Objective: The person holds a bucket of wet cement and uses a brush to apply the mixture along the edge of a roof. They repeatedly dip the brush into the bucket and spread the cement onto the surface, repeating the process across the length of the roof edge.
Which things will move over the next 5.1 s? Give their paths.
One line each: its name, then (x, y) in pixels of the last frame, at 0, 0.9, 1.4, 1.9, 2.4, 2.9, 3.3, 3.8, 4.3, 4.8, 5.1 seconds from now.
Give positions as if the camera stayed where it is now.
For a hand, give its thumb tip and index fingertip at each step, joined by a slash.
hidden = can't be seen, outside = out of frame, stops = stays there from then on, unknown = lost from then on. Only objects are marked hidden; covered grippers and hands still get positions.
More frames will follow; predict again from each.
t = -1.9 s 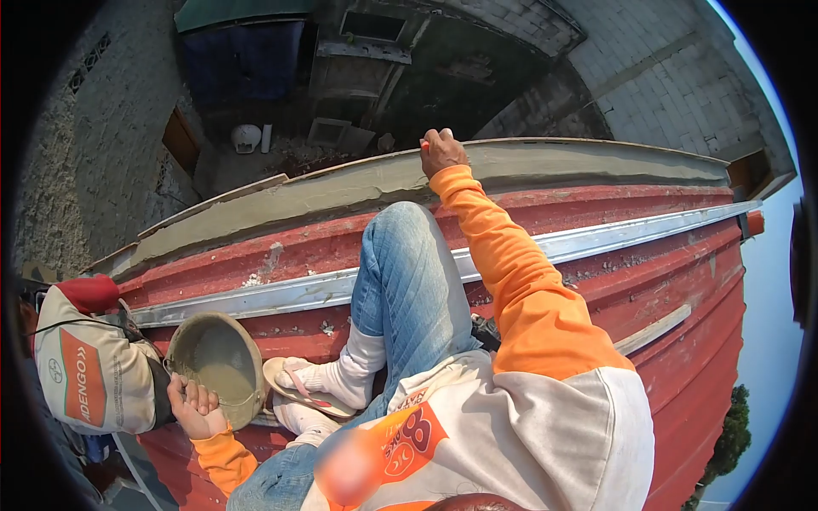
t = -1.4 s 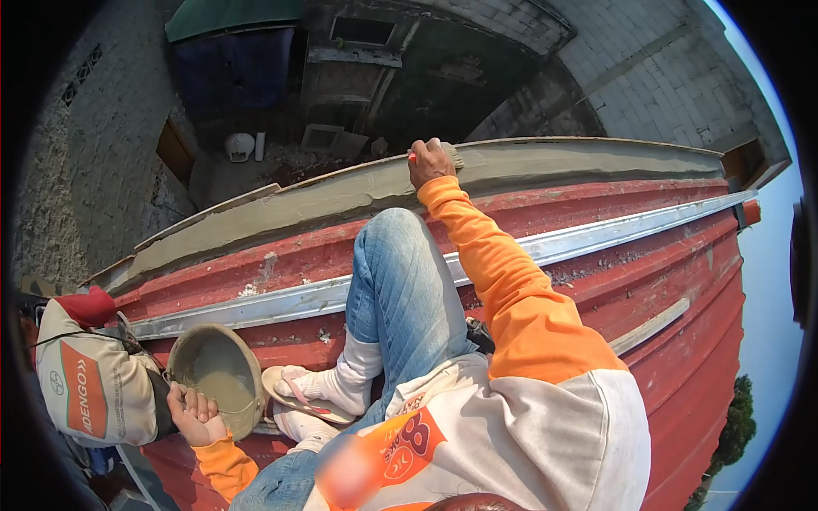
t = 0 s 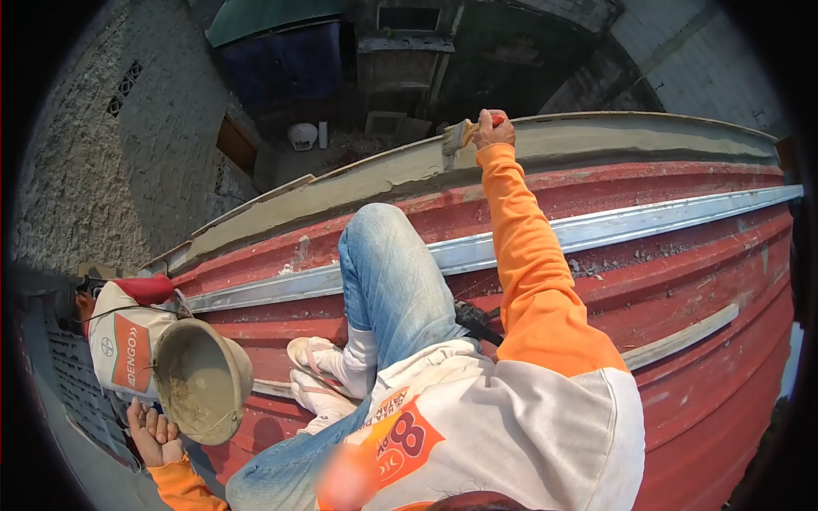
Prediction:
cement-coated bucket with wire handle: (203, 381) (222, 398) (222, 395) (209, 389) (210, 385) (225, 388) (221, 379) (202, 379) (213, 346) (198, 331) (205, 327)
paintbrush with red-tipped wooden handle: (470, 130) (515, 123) (348, 146) (344, 152) (273, 194) (551, 121) (309, 181) (220, 325) (233, 270) (334, 198) (424, 145)
left hand: (130, 398)/(142, 411) (155, 417)/(166, 429) (159, 419)/(169, 428) (163, 414)/(171, 421) (161, 411)/(170, 418) (159, 403)/(169, 414) (158, 383)/(167, 394) (161, 352)/(168, 360) (166, 319)/(169, 327) (165, 312)/(169, 324) (171, 308)/(175, 317)
right hand: (481, 111)/(483, 116) (518, 105)/(523, 109) (342, 143)/(347, 142) (341, 156)/(348, 145) (270, 188)/(276, 188) (544, 106)/(550, 109) (309, 181)/(316, 177) (212, 330)/(221, 323) (243, 233)/(247, 243) (342, 174)/(349, 178) (425, 121)/(435, 128)

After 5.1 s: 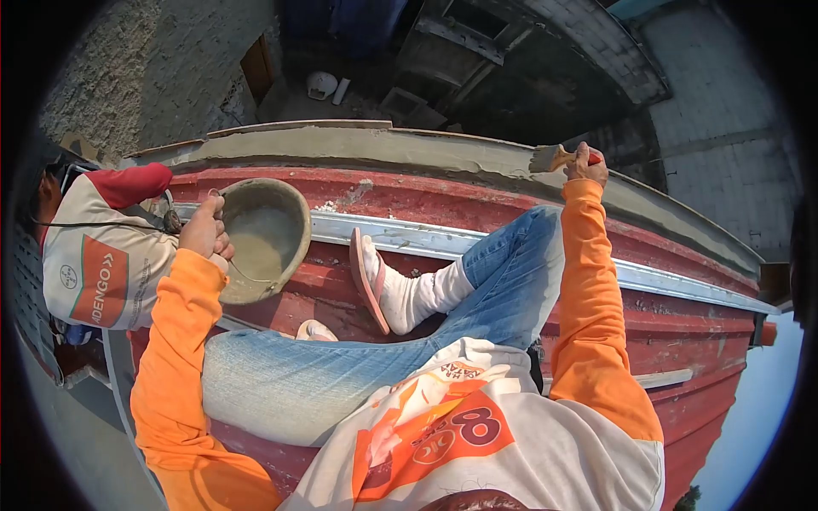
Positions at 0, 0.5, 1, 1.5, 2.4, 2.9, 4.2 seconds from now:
cement-coated bucket with wire handle: (258, 240) (267, 222) (276, 221) (292, 234) (293, 224) (296, 229) (304, 233)
paintbrush with red-tipped wooden handle: (561, 157) (404, 162) (584, 175) (533, 171) (617, 192) (565, 166) (512, 169)
left hand: (214, 198)/(216, 213) (220, 181)/(225, 190) (222, 187)/(223, 203) (229, 191)/(228, 209) (233, 182)/(237, 195) (240, 189)/(243, 205) (251, 195)/(250, 212)
right hand: (575, 142)/(574, 150) (427, 147)/(428, 151) (581, 168)/(585, 170) (554, 162)/(552, 166) (608, 178)/(609, 183) (548, 159)/(552, 159) (502, 175)/(504, 170)

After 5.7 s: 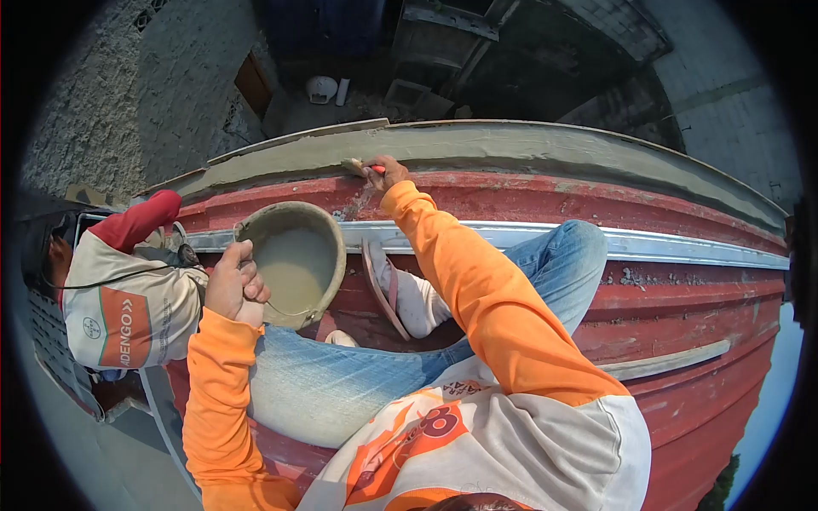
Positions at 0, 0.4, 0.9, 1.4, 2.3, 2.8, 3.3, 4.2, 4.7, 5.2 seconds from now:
cement-coated bucket with wire handle: (289, 264) (285, 260) (295, 261) (294, 263) (278, 266) (276, 268) (294, 261) (287, 272) (282, 276) (279, 280)
paintbrush with red-tipped wooden handle: (363, 169) (572, 171) (436, 173) (600, 163) (382, 163) (453, 155) (462, 160) (490, 153) (378, 170) (372, 144)
left hand: (243, 241)/(243, 259) (246, 236)/(246, 254) (243, 238)/(247, 253) (246, 237)/(247, 255) (241, 254)/(243, 266) (243, 255)/(245, 266) (246, 246)/(249, 260) (247, 251)/(248, 266) (242, 268)/(242, 284) (244, 266)/(245, 278)
right hand: (369, 172)/(370, 167) (576, 173)/(575, 170) (457, 181)/(452, 179) (591, 156)/(597, 157) (364, 172)/(369, 167) (466, 146)/(464, 146) (445, 172)/(451, 164) (492, 146)/(495, 145) (342, 173)/(344, 173) (395, 113)/(392, 124)

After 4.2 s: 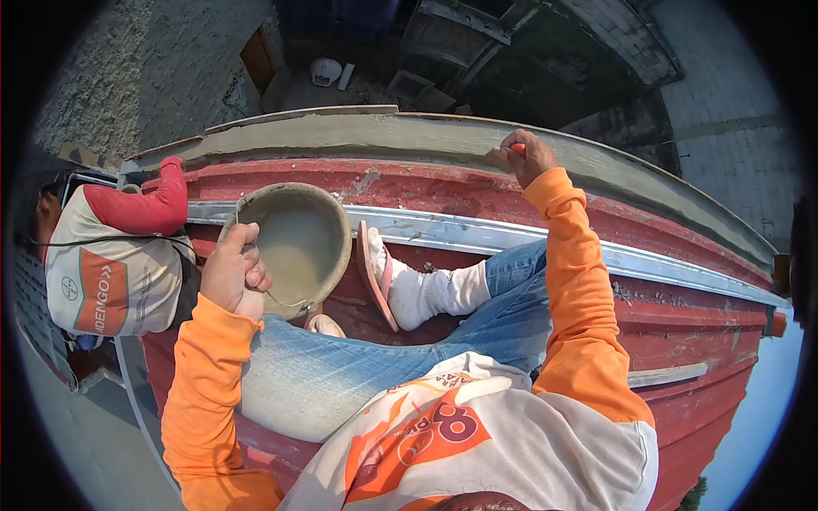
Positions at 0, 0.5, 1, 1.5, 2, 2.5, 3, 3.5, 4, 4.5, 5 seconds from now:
cement-coated bucket with wire handle: (289, 250) (284, 253) (280, 257) (284, 248) (280, 257) (289, 247) (295, 249) (287, 251) (306, 253) (297, 253) (313, 258)
paintbrush with red-tipped wooden handle: (506, 153) (385, 156) (388, 128) (399, 114) (403, 112) (477, 102) (440, 84) (476, 117) (396, 118) (620, 151) (364, 133)
left hand: (248, 223)/(247, 240) (241, 241)/(240, 258) (244, 239)/(243, 252) (239, 235)/(239, 247) (239, 240)/(238, 254) (244, 236)/(245, 249) (246, 238)/(247, 253) stops
right hand: (509, 147)/(512, 146) (348, 154)/(349, 154) (417, 100)/(411, 110) (426, 95)/(423, 102) (436, 89)/(430, 100) (507, 86)/(499, 95) (464, 64)/(463, 68) (487, 101)/(489, 103) (413, 106)/(415, 109) (625, 139)/(629, 143) (362, 135)/(367, 127)

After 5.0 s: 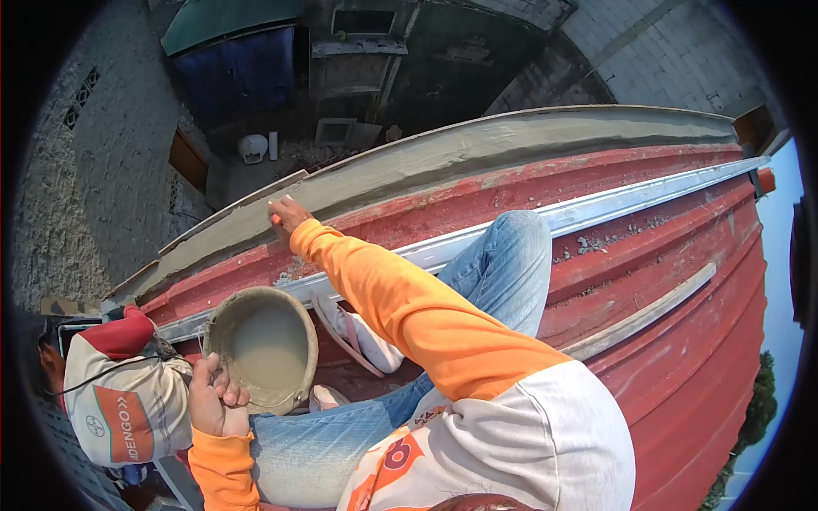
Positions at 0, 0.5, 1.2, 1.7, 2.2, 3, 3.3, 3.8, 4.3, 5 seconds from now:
cement-coated bucket with wire handle: (262, 350) (260, 355) (254, 355) (254, 362) (244, 368) (232, 385) (220, 399) (204, 392) (201, 389) (209, 422)
paintbrush with red-tipped wooden handle: (277, 215) (578, 121) (432, 164) (382, 187) (276, 281) (260, 336) (267, 308) (258, 217) (270, 193) (199, 242)
left hand: (207, 355)/(210, 366) (208, 349)/(213, 365) (206, 349)/(212, 363) (204, 355)/(211, 368) (202, 351)/(208, 361) (194, 368)/(204, 374) (190, 384)/(197, 392) (194, 395)/(198, 404) (185, 410)/(192, 419) (190, 458)/(199, 458)
right hand: (276, 217)/(278, 208) (575, 109)/(580, 113) (440, 147)/(443, 149) (370, 195)/(372, 188) (284, 245)/(289, 249) (251, 325)/(255, 320) (278, 268)/(281, 279) (270, 191)/(271, 196) (274, 169)/(277, 173) (200, 246)/(201, 240)

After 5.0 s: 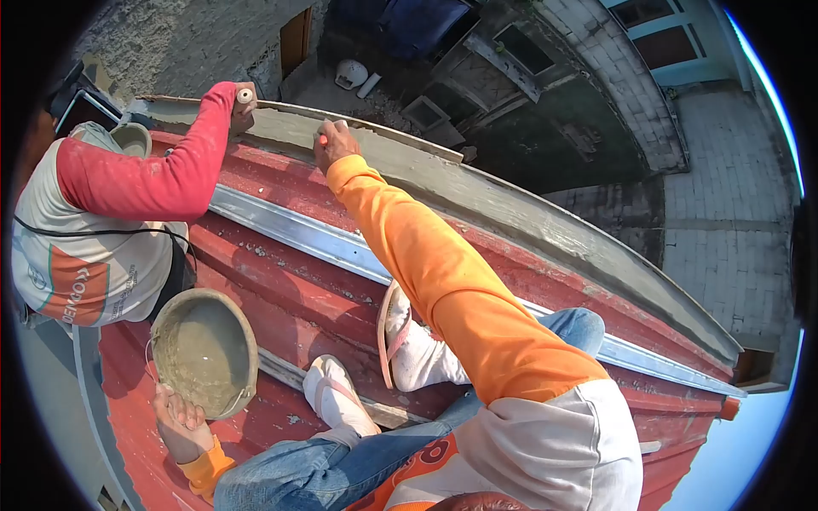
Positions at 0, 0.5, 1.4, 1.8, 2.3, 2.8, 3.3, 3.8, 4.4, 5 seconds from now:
cement-coated bucket with wire handle: (204, 353) (201, 356) (197, 361) (201, 355) (205, 356) (217, 355) (222, 361) (230, 358) (216, 358) (217, 357)
paintbrush with red-tipped wooden handle: (326, 134) (525, 209) (419, 196) (406, 192) (439, 203) (576, 241) (385, 181) (633, 287) (320, 164) (594, 259)
left hand: (155, 385)/(167, 392) (156, 390)/(169, 399) (158, 394)/(171, 401) (166, 386)/(178, 389) (162, 387)/(175, 394) (164, 382)/(179, 394) (167, 382)/(181, 392) (167, 374)/(180, 385) (165, 384)/(179, 399) (167, 380)/(181, 394)
right hand: (324, 139)/(329, 134) (542, 191)/(538, 198) (437, 204)/(435, 199) (404, 195)/(407, 193) (459, 206)/(458, 202) (585, 240)/(584, 238) (399, 187)/(399, 182) (634, 284)/(635, 283) (312, 172)/(315, 167) (603, 251)/(602, 253)

